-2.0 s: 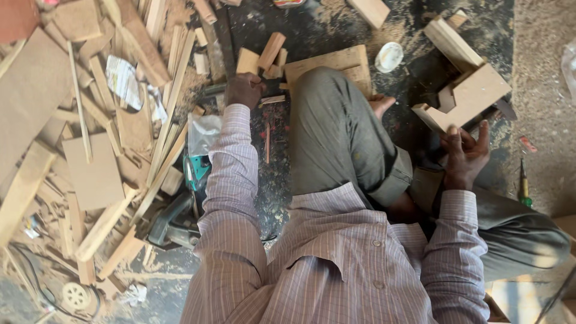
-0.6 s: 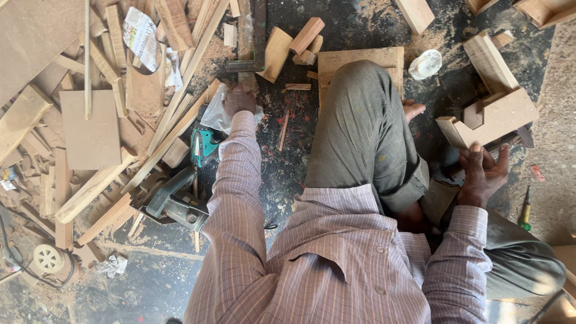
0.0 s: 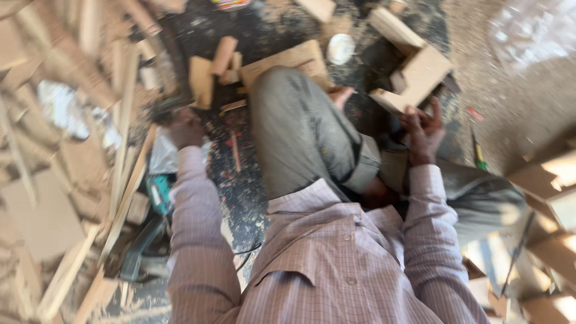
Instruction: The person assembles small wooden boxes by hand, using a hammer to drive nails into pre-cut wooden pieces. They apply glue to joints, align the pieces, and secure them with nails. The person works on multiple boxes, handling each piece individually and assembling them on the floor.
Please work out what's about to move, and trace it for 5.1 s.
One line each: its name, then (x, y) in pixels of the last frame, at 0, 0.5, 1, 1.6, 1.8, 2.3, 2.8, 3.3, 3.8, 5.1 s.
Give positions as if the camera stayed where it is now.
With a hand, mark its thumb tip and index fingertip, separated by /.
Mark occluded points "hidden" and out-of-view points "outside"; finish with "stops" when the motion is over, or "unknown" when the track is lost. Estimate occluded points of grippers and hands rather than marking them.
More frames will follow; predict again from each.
hammer with wooden handle: (436, 97) (436, 97) (436, 97) (436, 97) (436, 97) (436, 97) (436, 97) (436, 97) (452, 109) (431, 128)
left hand: (197, 112)/(183, 112) (388, 96)/(397, 91) (396, 108)/(402, 101) stops
right hand: (412, 112)/(435, 99) (401, 110)/(426, 100) (402, 115)/(428, 105) (407, 114)/(431, 104) (407, 115)/(431, 104) (404, 116)/(429, 106) (402, 115)/(428, 105) (424, 114)/(458, 110) (434, 129)/(441, 125) (422, 156)/(447, 134)

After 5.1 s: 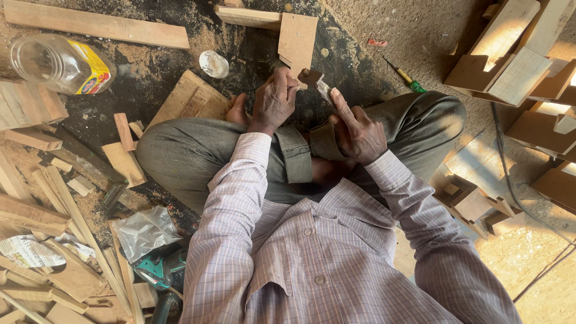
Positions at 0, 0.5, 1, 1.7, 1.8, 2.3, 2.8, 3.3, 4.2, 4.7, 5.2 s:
hammer with wooden handle: (324, 90) (322, 91) (317, 91) (319, 91) (314, 92) (338, 51) (324, 56) (320, 57) (322, 55) (323, 57) (319, 59)
right hand: (332, 119)/(335, 90) (331, 119)/(334, 91) (332, 120)/(332, 91) (331, 121)/(328, 91) (331, 120)/(329, 89) (319, 80)/(356, 49) (301, 93)/(342, 50) (297, 95)/(333, 52) (304, 85)/(333, 56) (303, 86)/(332, 56) (294, 97)/(331, 55)

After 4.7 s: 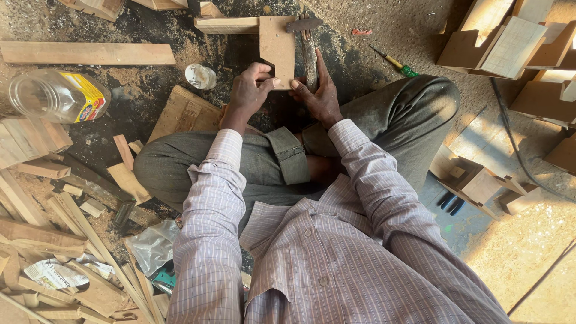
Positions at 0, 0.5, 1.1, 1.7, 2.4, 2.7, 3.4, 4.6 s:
hammer with wooden handle: (309, 51) (304, 54) (291, 56) (298, 55) (308, 87) (300, 87) (300, 88) (307, 88)
left hand: (282, 79)/(272, 67) (285, 81)/(278, 79) (287, 81)/(278, 80) (285, 82)/(276, 79) (286, 80)/(279, 77) stops
right hand: (293, 83)/(319, 49) (285, 95)/(317, 48) (287, 93)/(310, 49) (292, 91)/(318, 48) (320, 115)/(321, 86) (317, 114)/(313, 87) (322, 118)/(314, 92) (317, 112)/(314, 85)

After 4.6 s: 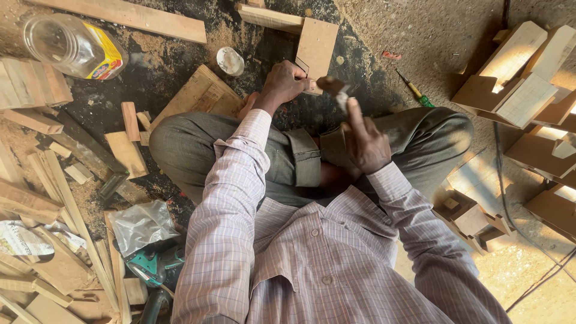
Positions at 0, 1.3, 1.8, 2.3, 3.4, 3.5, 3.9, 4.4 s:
hammer with wooden handle: (342, 99) (362, 99) (326, 96) (331, 93) (366, 89) (366, 89) (369, 88) (372, 87)
left hand: (314, 84)/(306, 80) (311, 78)/(305, 81) (310, 77)/(307, 78) (310, 79)/(301, 81) (289, 89)/(294, 77) (290, 87)/(295, 76) (284, 86)/(295, 71) (287, 82)/(292, 60)
right hand: (345, 124)/(351, 98) (352, 120)/(365, 98) (345, 126)/(344, 99) (342, 121)/(347, 92) (364, 113)/(381, 89) (364, 113)/(382, 88) (364, 111)/(384, 85) (365, 110)/(388, 84)

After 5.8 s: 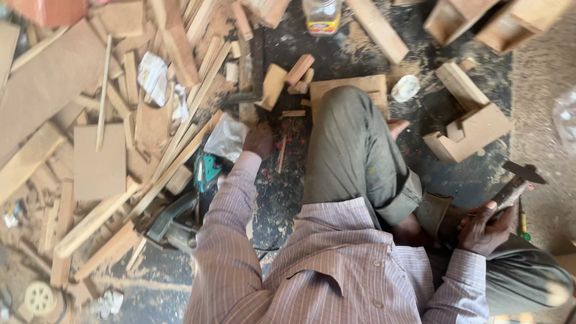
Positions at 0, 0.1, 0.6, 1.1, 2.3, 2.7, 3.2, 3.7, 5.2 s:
hammer with wooden handle: (510, 191) (511, 190) (506, 186) (505, 180) (504, 194) (505, 193) (495, 189) (469, 166) (464, 164)
left hand: (270, 144)/(268, 130) (274, 128)/(270, 122) (361, 78)/(360, 70) (443, 107)/(436, 99) (433, 138)/(440, 133) (435, 139)/(442, 133) (437, 140)/(443, 135) (434, 142)/(445, 130) (430, 148)/(451, 115)
right hand: (493, 199)/(500, 194) (493, 204)/(503, 196) (488, 196)/(488, 195) (487, 191)/(493, 188) (488, 207)/(505, 200) (488, 206)/(505, 199) (476, 204)/(509, 199) (453, 190)/(482, 175) (452, 188)/(477, 171)

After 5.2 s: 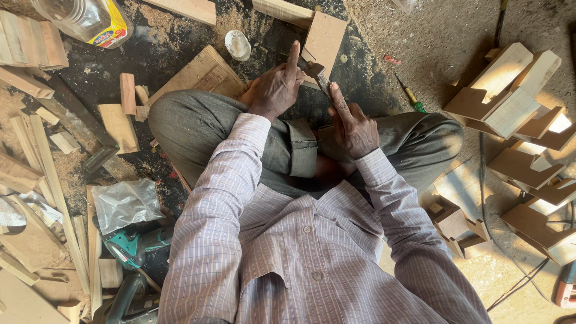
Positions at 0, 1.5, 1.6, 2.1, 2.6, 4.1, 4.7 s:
hammer with wooden handle: (324, 85) (335, 80) (324, 82) (332, 83) (345, 79) (351, 87) (335, 82)
left hand: (302, 80)/(293, 41) (304, 76)/(295, 39) (302, 74)/(294, 39) (300, 74)/(296, 46) (300, 79)/(301, 68) stops
right hand: (332, 111)/(336, 86) (338, 105)/(348, 79) (333, 110)/(337, 83) (336, 106)/(344, 81) (344, 103)/(359, 78) (348, 112)/(364, 94) (336, 107)/(348, 81)

